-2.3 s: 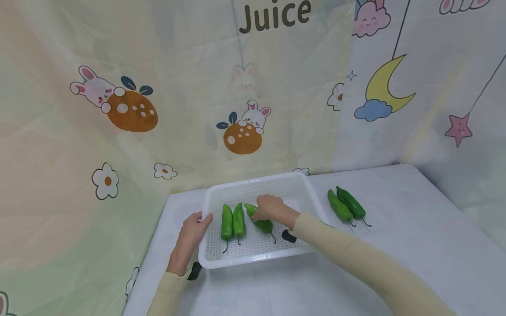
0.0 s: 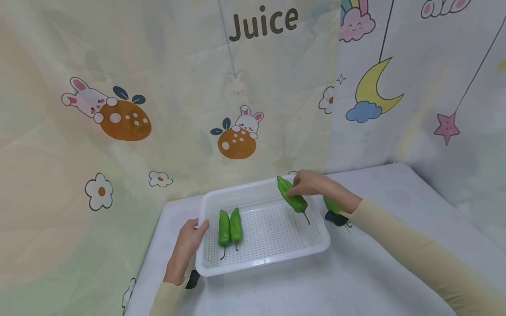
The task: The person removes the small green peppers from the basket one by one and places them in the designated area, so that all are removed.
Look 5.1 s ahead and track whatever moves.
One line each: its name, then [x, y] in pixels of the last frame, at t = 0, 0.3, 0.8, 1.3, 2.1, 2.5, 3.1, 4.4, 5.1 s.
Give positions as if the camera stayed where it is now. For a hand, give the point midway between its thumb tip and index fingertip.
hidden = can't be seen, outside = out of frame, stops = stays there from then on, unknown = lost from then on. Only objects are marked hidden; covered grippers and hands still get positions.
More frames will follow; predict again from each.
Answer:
green pepper: [293, 196] [300, 192] [312, 186] [327, 186] [348, 190] [351, 194] [356, 201] [355, 201] [352, 198]
right hand: [293, 192] [300, 189] [315, 181] [332, 183] [353, 188] unknown

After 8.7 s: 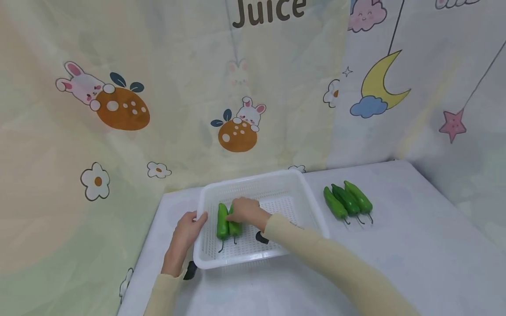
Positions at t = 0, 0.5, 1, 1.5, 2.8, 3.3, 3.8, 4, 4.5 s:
green pepper: [234, 222] [238, 223] [242, 220] [255, 213] [273, 206] [287, 200] [306, 192] [312, 190] [332, 186]
right hand: [233, 219] [236, 221] [241, 220] [256, 214] [276, 209] [289, 204] [306, 190] [313, 189] [335, 187]

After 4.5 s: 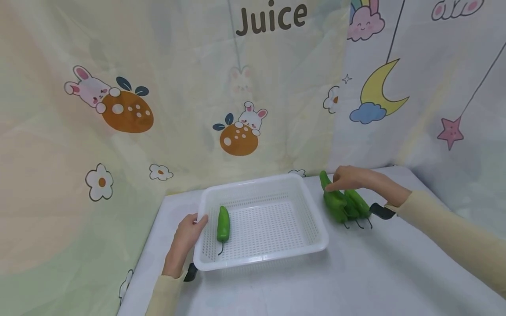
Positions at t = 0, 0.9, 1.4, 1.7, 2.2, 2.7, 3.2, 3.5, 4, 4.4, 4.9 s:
green pepper: [331, 190] [359, 193] [366, 196] [368, 196] [370, 199] stops
right hand: [334, 190] [363, 195] [371, 193] [373, 192] [376, 195] [376, 198] [377, 197] [377, 197] [366, 188] [353, 187] [328, 184]

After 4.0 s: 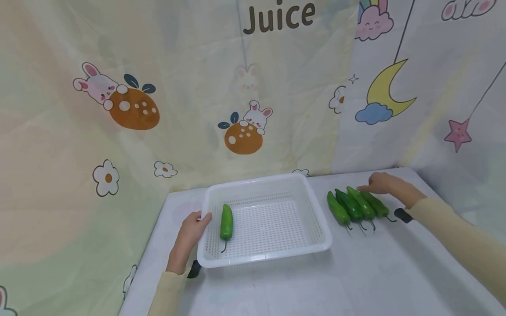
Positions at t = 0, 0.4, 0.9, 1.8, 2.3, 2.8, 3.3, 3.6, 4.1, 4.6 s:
right hand: [371, 189] [358, 188] [332, 184] [282, 197] [268, 204] [258, 211] [248, 215] [241, 218] [232, 220] [228, 220]

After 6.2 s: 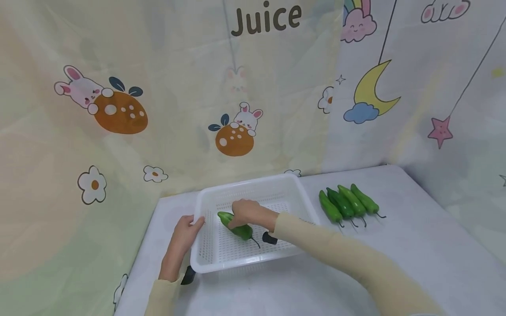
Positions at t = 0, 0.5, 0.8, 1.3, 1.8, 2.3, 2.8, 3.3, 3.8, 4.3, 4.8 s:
green pepper: [236, 226] [246, 218] [249, 214] [261, 211] [273, 205] [285, 204] [296, 199] [305, 195] [317, 192] [329, 192] [343, 192]
right hand: [236, 226] [247, 217] [250, 213] [263, 211] [276, 205] [289, 202] [298, 198] [307, 191] [319, 189] [331, 188] [346, 187]

